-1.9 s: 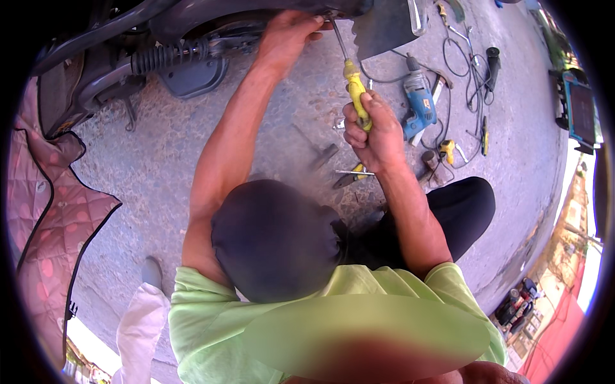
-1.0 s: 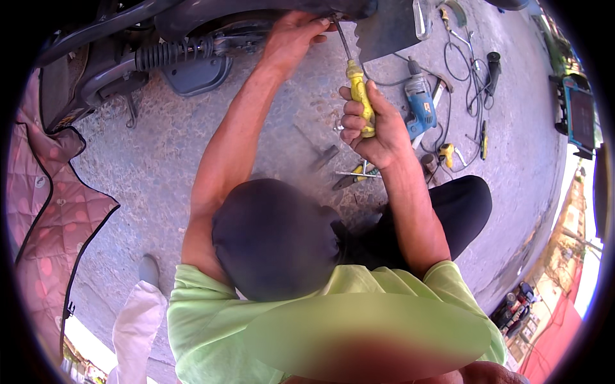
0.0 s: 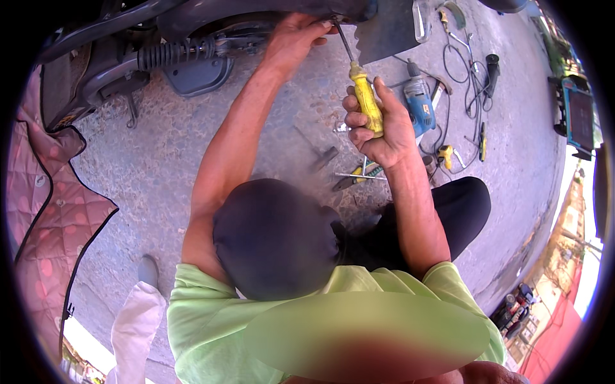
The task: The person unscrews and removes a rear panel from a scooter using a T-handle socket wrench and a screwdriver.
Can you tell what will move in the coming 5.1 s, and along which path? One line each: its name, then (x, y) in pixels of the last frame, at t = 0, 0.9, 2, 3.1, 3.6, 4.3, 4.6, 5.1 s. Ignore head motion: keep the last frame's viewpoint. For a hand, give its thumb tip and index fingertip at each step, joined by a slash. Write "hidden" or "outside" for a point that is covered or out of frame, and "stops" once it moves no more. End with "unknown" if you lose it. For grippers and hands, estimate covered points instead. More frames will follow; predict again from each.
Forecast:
left hand: (325, 24)/(325, 8) (330, 21)/(331, 14) (330, 24)/(322, 15) (295, 32)/(294, 26) (331, 98)/(331, 96) (292, 19)/(291, 18) (304, 15)/(304, 15) (314, 20)/(312, 20)

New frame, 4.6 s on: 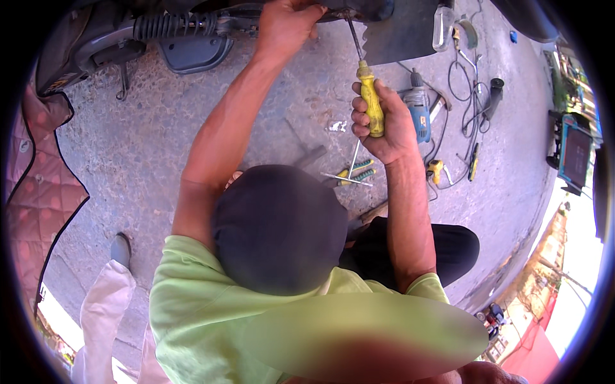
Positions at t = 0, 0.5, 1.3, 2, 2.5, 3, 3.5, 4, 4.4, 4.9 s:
yellow-handled screwdriver: (365, 75) (364, 75) (361, 74) (360, 75) (359, 77) (350, 92) (300, 118) stops
left hand: (315, 5)/(314, 5) (324, 12)/(322, 12) (315, 9)/(311, 5) (332, 19)/(329, 14) (329, 20)/(330, 12) (333, 19)/(334, 14) (327, 22)/(326, 15) (328, 20)/(327, 15) (324, 20)/(319, 12) (318, 16)/(326, 16)

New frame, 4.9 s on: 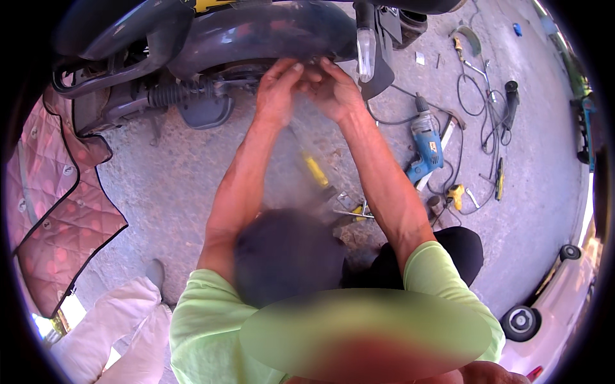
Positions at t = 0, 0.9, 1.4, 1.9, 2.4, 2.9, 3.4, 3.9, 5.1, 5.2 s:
left hand: (300, 66)/(308, 63) (298, 67)/(306, 63) (294, 67)/(302, 65) (303, 65)/(306, 64) (301, 63)/(304, 64) (305, 66)/(308, 71) (295, 69)/(306, 73) (301, 73)/(305, 80) (252, 120)/(254, 114) (264, 131)/(267, 125)
right hand: (323, 59)/(316, 58) (323, 62)/(315, 61) (323, 63)/(313, 59) (322, 64)/(318, 63) (314, 86)/(308, 72) (319, 73)/(318, 66) (316, 67)/(311, 59) (323, 68)/(312, 61) (290, 109)/(284, 109) (308, 105)/(301, 105)

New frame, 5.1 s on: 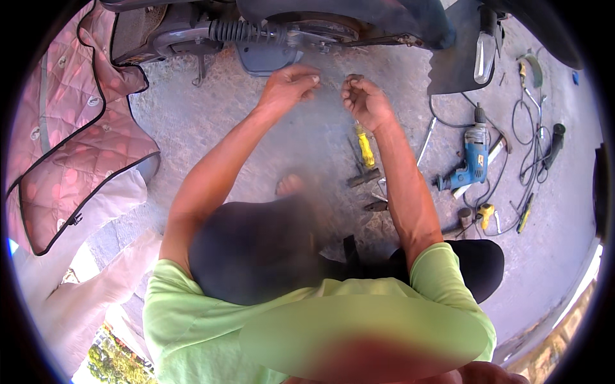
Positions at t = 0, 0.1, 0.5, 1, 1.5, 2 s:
yellow-handled screwdriver: (361, 137) (361, 137) (361, 137) (353, 116) (326, 121) (358, 132)
silver T-handle socket wrench: (423, 152) (423, 152) (423, 152) (423, 152) (418, 165) (424, 162)
left hand: (313, 81)/(316, 76) (323, 95)/(326, 90) (343, 121)/(346, 114) (358, 142)/(355, 128) (324, 150)/(325, 133) (337, 154)/(339, 140)
right hand: (354, 81)/(347, 79) (373, 82)/(365, 79) (423, 139)/(432, 144) (361, 130)/(368, 133) (412, 142)/(426, 146) (429, 141)/(435, 147)

